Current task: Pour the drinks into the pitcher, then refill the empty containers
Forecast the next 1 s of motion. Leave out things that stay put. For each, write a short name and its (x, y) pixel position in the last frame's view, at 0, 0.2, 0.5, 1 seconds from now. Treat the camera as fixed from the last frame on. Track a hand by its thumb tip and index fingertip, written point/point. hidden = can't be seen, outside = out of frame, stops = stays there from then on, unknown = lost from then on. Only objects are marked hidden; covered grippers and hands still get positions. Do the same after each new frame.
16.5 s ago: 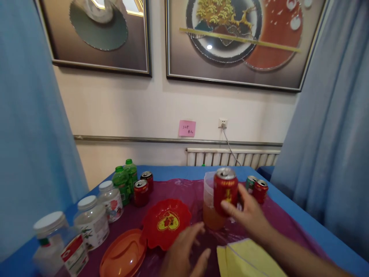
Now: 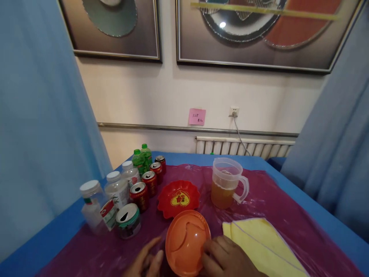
orange pitcher lid: (188, 242) (205, 232) (223, 214) (227, 210)
right hand: (202, 259)/(202, 262) (221, 254)/(215, 253) (242, 237)/(251, 202) (228, 228)/(229, 193)

